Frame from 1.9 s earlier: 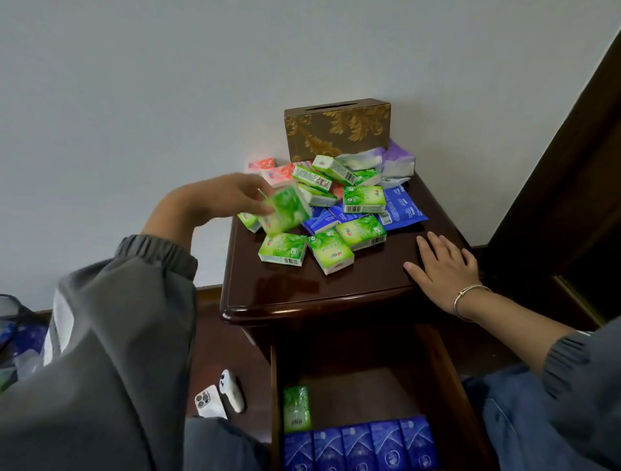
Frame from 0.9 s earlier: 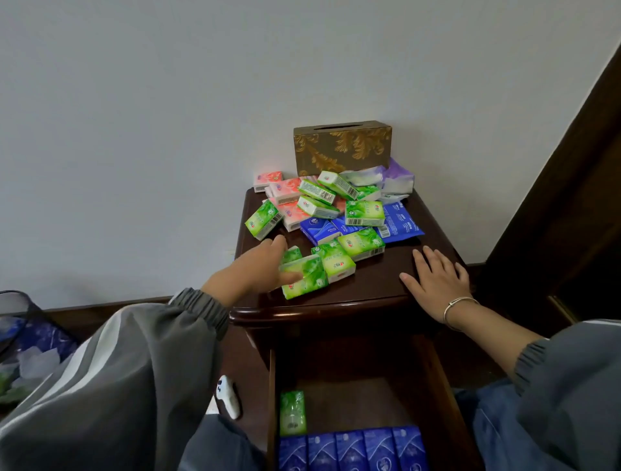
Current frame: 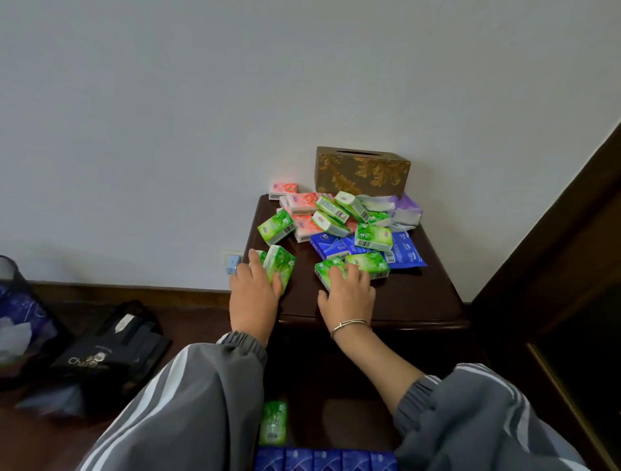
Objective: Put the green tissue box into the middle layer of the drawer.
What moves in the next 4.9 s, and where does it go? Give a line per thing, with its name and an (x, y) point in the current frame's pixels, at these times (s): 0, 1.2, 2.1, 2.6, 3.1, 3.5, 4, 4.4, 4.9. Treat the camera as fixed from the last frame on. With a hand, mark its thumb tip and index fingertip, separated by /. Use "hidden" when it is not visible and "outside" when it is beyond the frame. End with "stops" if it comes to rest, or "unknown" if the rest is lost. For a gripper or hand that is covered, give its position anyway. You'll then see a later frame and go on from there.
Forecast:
green tissue pack: (279, 264) (278, 263) (280, 264) (208, 301) (216, 327) (216, 327) (210, 331) (209, 342) (281, 405)
green tissue pack: (260, 258) (259, 258) (260, 257) (222, 330) (228, 355) (227, 356) (221, 360) (217, 370) (269, 441)
green tissue pack: (329, 271) (368, 264) (360, 261) (356, 370) (305, 423) (307, 424) (302, 428) stops
green tissue pack: (370, 263) (370, 263) (352, 270) (337, 373) hidden hidden hidden hidden hidden
left hand: (274, 275)/(249, 254) (272, 275)/(247, 255) (274, 272)/(249, 252) (201, 312)/(194, 305) (213, 333)/(216, 338) (211, 332)/(217, 338) (205, 335)/(211, 341) (204, 345)/(208, 352) (275, 406)/(269, 409)
right hand: (320, 288)/(332, 271) (391, 263)/(357, 237) (357, 279)/(362, 252) (353, 399)/(344, 353) (315, 423)/(300, 407) (326, 432)/(296, 389) (302, 414)/(299, 402) (300, 398)/(300, 382) (284, 396)/(281, 395)

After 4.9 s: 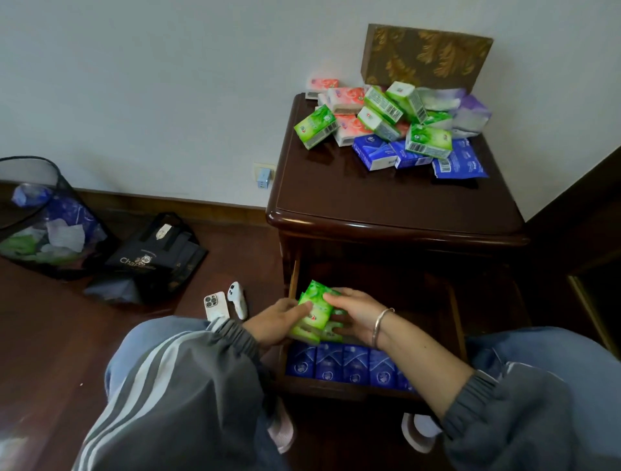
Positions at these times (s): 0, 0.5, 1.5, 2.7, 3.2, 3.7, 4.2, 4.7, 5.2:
green tissue pack: (318, 303) (372, 308) (356, 327) stops
green tissue pack: (307, 331) (370, 329) hidden hidden hidden hidden hidden hidden hidden
green tissue pack: (429, 141) (429, 141) (429, 141) (429, 141) (413, 170) (412, 174) (310, 153) (305, 184) (305, 184)
green tissue pack: (315, 126) (315, 126) (315, 126) (315, 126) (315, 126) (315, 126) (315, 126) (317, 125) (312, 107)
blue tissue pack: (375, 152) (375, 152) (375, 152) (372, 147) (360, 163) (348, 175) stops
blue tissue pack: (410, 155) (410, 155) (410, 155) (409, 156) (389, 182) (386, 184) stops
left hand: (313, 303)/(305, 307) (300, 313)/(288, 323) (304, 316)/(297, 336) (416, 173)/(402, 145) (395, 197)/(379, 176) (433, 191)/(394, 139) (331, 154)/(284, 122) (327, 132)/(297, 108) (319, 125)/(307, 92)
right hand: (322, 296)/(318, 295) (375, 302)/(376, 298) (357, 320)/(363, 308) (445, 213)/(459, 190) stops

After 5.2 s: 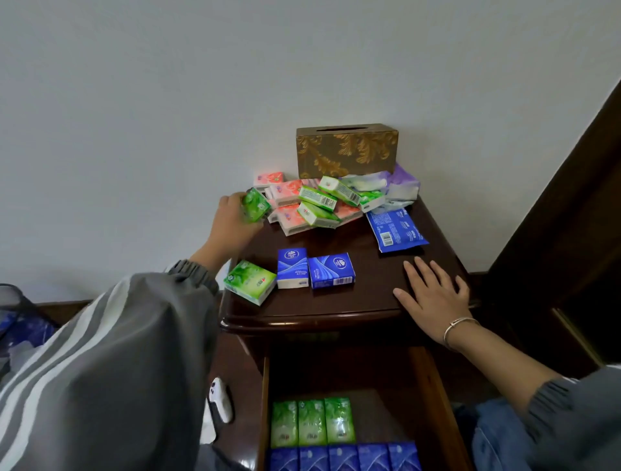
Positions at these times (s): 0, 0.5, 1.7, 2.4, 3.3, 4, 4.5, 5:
green tissue pack: (250, 282) (250, 282) (258, 287) (260, 287) (260, 285) (246, 279) (301, 376) (311, 388)
green tissue pack: (255, 205) (224, 245) (248, 274) (254, 283) (258, 282) (241, 290) (287, 391) (297, 399)
blue tissue pack: (292, 267) (292, 267) (292, 267) (292, 267) (292, 267) (315, 281) hidden hidden
blue tissue pack: (331, 270) (331, 270) (331, 270) (331, 266) (286, 252) (332, 277) (424, 429) (428, 460)
left hand: (261, 223)/(245, 196) (239, 254)/(226, 222) (241, 300)/(247, 267) (252, 305)/(236, 278) (254, 304)/(238, 275) (246, 304)/(221, 282) (313, 399)/(288, 388) (322, 402)/(301, 400)
right hand: (397, 286)/(407, 260) (395, 286)/(406, 262) (395, 285)/(405, 260) (341, 273)/(321, 250) (289, 278)/(275, 220) (315, 313)/(326, 254) (426, 467)/(408, 401) outside/(409, 420)

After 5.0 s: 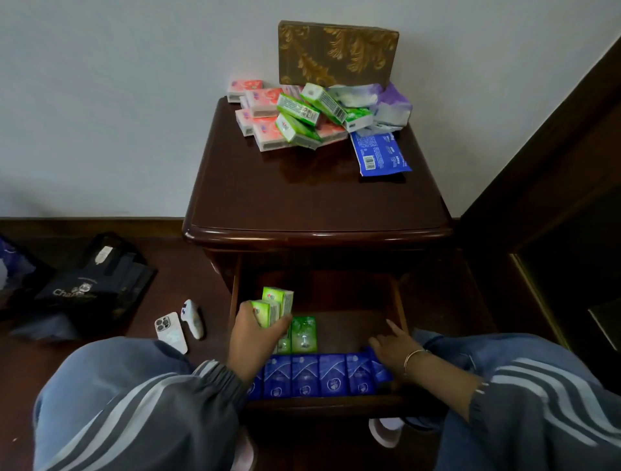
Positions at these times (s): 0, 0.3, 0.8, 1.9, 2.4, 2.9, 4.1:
green tissue pack: (278, 301) (280, 298) (280, 301) (278, 298) (280, 300) (285, 300) (312, 281)
green tissue pack: (265, 313) (267, 310) (267, 312) (266, 310) (267, 311) (272, 311) (303, 290)
blue tissue pack: (380, 367) (378, 364) (387, 378) (387, 378) (390, 380) (387, 374) (387, 374)
left hand: (289, 315)/(268, 312) (290, 313)/(270, 306) (290, 316)/(269, 311) (289, 312)/(268, 308) (290, 314)/(269, 308) (293, 314)/(273, 307) (274, 275)/(302, 291)
right hand: (387, 379)/(369, 336) (381, 376)/(362, 333) (386, 364)/(377, 352) (363, 367)/(365, 352) (380, 374)/(373, 349) (353, 356)/(360, 337) (309, 302)/(312, 268)

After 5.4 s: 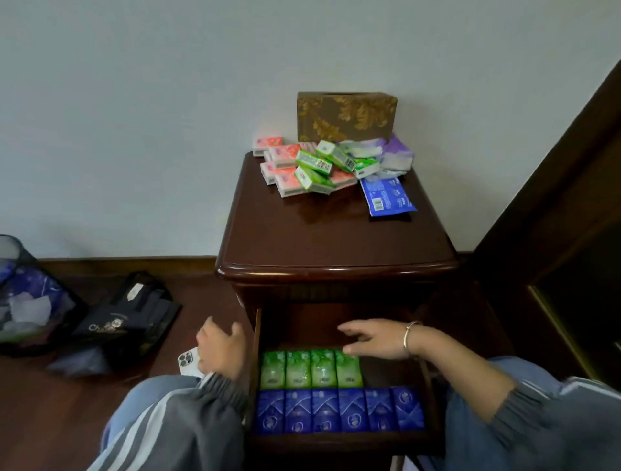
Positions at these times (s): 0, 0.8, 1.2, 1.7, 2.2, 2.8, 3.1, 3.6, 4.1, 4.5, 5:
bunch of green tissue packs: (319, 165) (319, 165) (332, 164) (332, 166) (314, 163) (279, 206) (276, 205) (272, 205) (340, 323) (352, 364) (309, 340)
green tissue pack: (366, 166) (366, 166) (366, 166) (366, 166) (366, 166) (361, 162) (363, 163) (364, 189) (376, 295) (385, 343) (398, 323)
left hand: (234, 323)/(212, 322) (329, 201)/(327, 143) (310, 188)/(339, 145) (313, 180)/(333, 145) (302, 189)/(309, 145) (280, 238)/(271, 199) (276, 237)/(268, 198) (275, 235)/(262, 198) (321, 357)/(343, 315) (321, 398)/(363, 361) (320, 348)/(303, 329)
right hand: (342, 348)/(336, 325) (390, 241)/(402, 219) (397, 245)/(404, 227) (399, 245)/(404, 226) (401, 246)/(405, 227) (354, 162)/(374, 161) (354, 156)/(372, 163) (367, 189)/(369, 188) (372, 282)/(369, 282) (375, 364)/(367, 331) (374, 330)/(374, 316)

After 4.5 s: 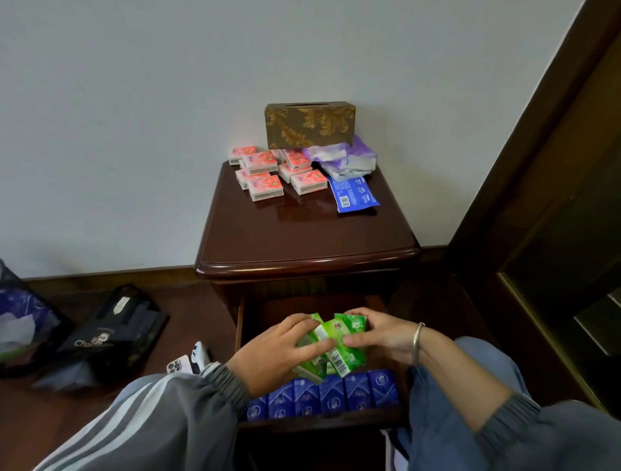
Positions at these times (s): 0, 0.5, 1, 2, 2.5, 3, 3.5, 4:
bunch of green tissue packs: (323, 347) (286, 331) (296, 325) (275, 314) (279, 315) (252, 342) (262, 354) (263, 352)
green tissue pack: (353, 327) (366, 310) (337, 321) (326, 305) (317, 304) (358, 339) (359, 350) (355, 351)
left hand: (297, 381)/(331, 342) (295, 337)/(281, 322) (291, 319)/(311, 318) (269, 313)/(284, 306) (275, 312)/(295, 306) (259, 341)/(258, 349) (271, 354)/(268, 360) (272, 352)/(268, 358)
right hand: (342, 344)/(337, 318) (343, 316)/(345, 305) (320, 327)/(335, 304) (327, 311)/(333, 307) (312, 318)/(311, 315) (359, 335)/(364, 324) (360, 343)/(351, 338) (348, 358)/(363, 335)

